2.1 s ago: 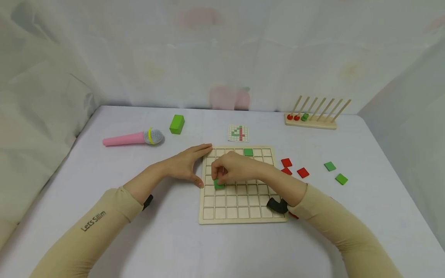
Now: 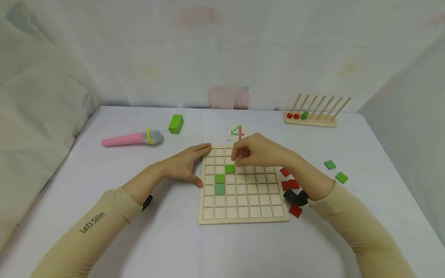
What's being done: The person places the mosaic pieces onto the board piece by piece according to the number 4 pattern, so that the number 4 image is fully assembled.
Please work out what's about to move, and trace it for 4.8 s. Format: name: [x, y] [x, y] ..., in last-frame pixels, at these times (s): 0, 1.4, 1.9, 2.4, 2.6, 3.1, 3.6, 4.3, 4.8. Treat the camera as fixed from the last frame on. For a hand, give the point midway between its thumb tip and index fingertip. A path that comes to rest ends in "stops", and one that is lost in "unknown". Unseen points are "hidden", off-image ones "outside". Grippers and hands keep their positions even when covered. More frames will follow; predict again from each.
lime green square mosaic tile: [341, 178] [341, 178] [341, 178] [342, 178] [343, 177] [337, 172] [298, 161] [253, 162] [234, 169]
right hand: [231, 164] [340, 174] [340, 179] [339, 178] [342, 178] [337, 172] [293, 162] [248, 163] [227, 167]

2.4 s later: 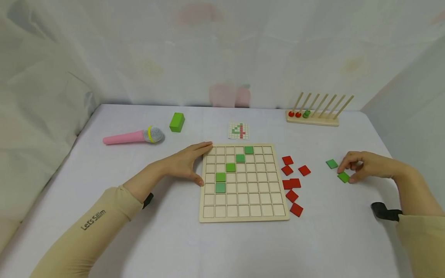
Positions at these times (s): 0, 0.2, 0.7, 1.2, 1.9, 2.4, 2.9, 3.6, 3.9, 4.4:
lime green square mosaic tile: [343, 177] [345, 176] [339, 171] [299, 160] [254, 161] [235, 167] [231, 179] [231, 188] stops
right hand: [341, 178] [343, 178] [339, 171] [295, 161] [249, 161] [228, 166] [225, 178] [225, 186] [225, 187] [224, 182]

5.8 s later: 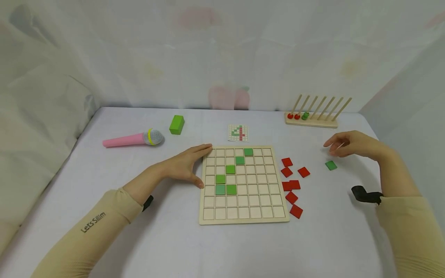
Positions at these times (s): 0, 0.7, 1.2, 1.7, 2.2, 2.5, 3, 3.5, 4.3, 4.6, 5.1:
green square mosaic tile: [331, 165] [331, 165] [331, 165] [333, 164] [324, 160] [307, 154] [274, 157] [255, 166] [243, 184] [242, 187] [242, 190]
right hand: [326, 150] [329, 165] [329, 167] [334, 167] [324, 160] [303, 154] [270, 158] [250, 165] [237, 182] [237, 185] [237, 188]

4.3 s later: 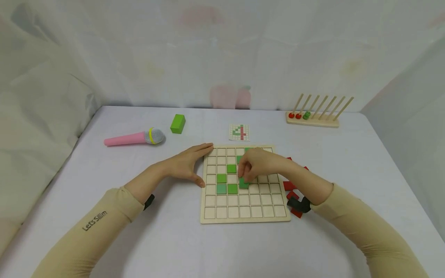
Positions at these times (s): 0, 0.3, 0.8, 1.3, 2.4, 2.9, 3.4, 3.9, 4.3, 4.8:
right hand: [239, 181] [238, 184] [238, 187] [238, 187] [277, 152] [284, 157] [285, 162] [285, 162] [288, 159] [286, 156]

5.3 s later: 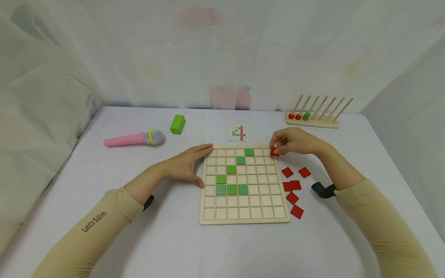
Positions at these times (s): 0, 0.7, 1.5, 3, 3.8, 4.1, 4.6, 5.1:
red square mosaic tile: [275, 151] [253, 156] [250, 160] stops
right hand: [271, 150] [247, 155] [245, 157] [263, 152] [285, 164] [286, 167] [283, 171] [284, 172]

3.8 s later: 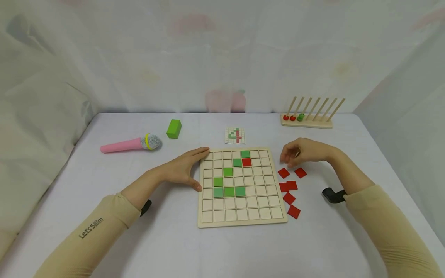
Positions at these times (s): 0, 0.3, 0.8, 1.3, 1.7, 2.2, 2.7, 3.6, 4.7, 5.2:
red square mosaic tile: [284, 173] [284, 173] [284, 173] [284, 172] [285, 171] [272, 165] [254, 165] [249, 170] stops
right hand: [281, 165] [281, 168] [279, 172] [280, 173] [283, 170] [265, 165] [248, 164] [241, 169] [254, 160] [281, 158]

